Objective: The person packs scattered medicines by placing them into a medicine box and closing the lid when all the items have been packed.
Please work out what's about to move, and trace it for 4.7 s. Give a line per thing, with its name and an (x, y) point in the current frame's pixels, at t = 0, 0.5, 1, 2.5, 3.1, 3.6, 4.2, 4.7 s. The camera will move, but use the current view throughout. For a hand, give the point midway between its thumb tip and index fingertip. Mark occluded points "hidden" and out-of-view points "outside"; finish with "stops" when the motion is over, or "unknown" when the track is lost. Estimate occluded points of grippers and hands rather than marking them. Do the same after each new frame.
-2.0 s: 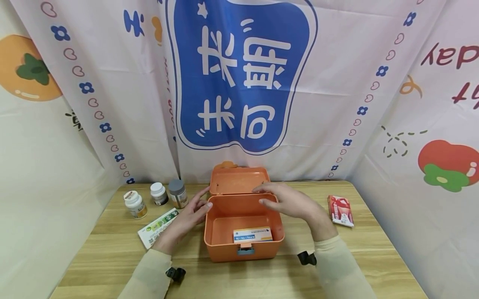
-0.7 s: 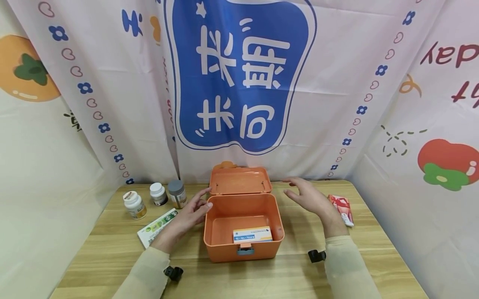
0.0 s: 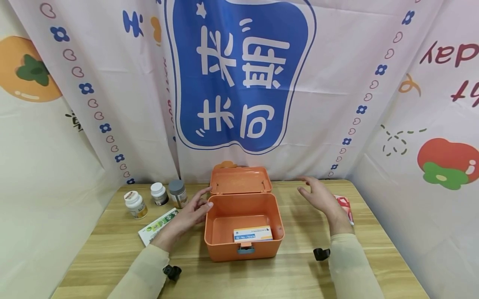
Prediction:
red and white medicine packet: (346, 208) (346, 208) (346, 208) (334, 208) (331, 206) (327, 202) (325, 198) (323, 194)
right hand: (291, 183) (302, 183) (309, 185) (326, 200) (324, 198) (319, 196) stops

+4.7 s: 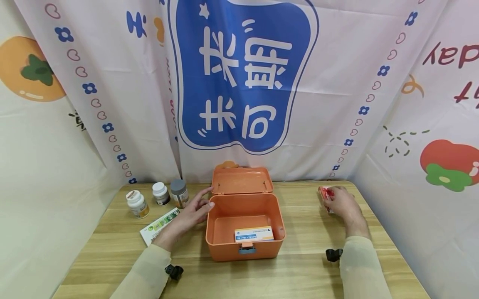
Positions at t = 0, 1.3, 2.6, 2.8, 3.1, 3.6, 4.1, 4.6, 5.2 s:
red and white medicine packet: (326, 194) (307, 180) (287, 179) (284, 178) (279, 178) (271, 180) (261, 184) (255, 192) (251, 202)
right hand: (320, 195) (300, 182) (280, 180) (277, 181) (272, 181) (265, 184) (255, 189) (250, 198) (245, 209)

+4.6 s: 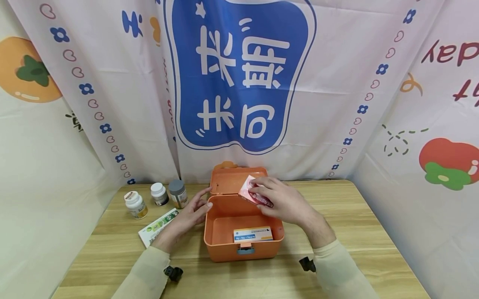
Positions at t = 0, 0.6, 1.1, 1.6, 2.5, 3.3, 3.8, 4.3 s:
red and white medicine packet: (254, 192) (249, 202) (247, 212) (245, 221) (245, 232) (248, 235) (257, 234) (257, 234)
right hand: (248, 198) (243, 209) (241, 216) (238, 225) (241, 234) (243, 240) (239, 222) (241, 208)

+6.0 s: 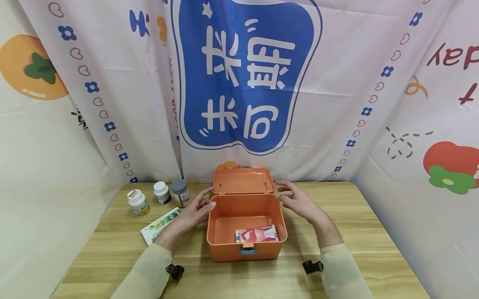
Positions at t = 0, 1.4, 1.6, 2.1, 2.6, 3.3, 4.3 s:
left hand: (208, 195) (212, 195) (212, 195) (210, 195) (200, 189) (181, 176) (162, 174)

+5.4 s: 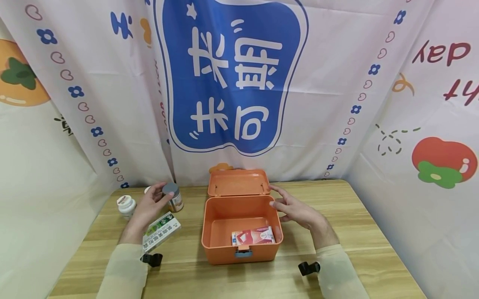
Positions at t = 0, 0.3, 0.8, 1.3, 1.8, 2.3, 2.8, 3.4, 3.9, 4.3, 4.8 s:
pill bottle with gray cap: (174, 197) (174, 197) (175, 197) (176, 195) (183, 194) (192, 197) (193, 196) (193, 193) (193, 188) (193, 187) (196, 185)
left hand: (162, 187) (164, 189) (166, 189) (166, 187) (168, 182) (181, 189) (186, 190) (185, 185) (185, 180) stops

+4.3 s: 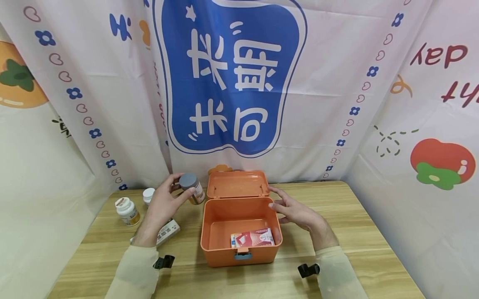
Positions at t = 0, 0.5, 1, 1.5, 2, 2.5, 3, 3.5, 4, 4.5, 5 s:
pill bottle with gray cap: (192, 189) (195, 187) (202, 188) (214, 197) (220, 207) (223, 211) (224, 214) (224, 218) (223, 219) (221, 219) (219, 220)
left hand: (184, 181) (187, 180) (195, 182) (207, 191) (215, 201) (218, 206) (219, 213) (220, 218) (219, 217) (217, 212) (215, 202)

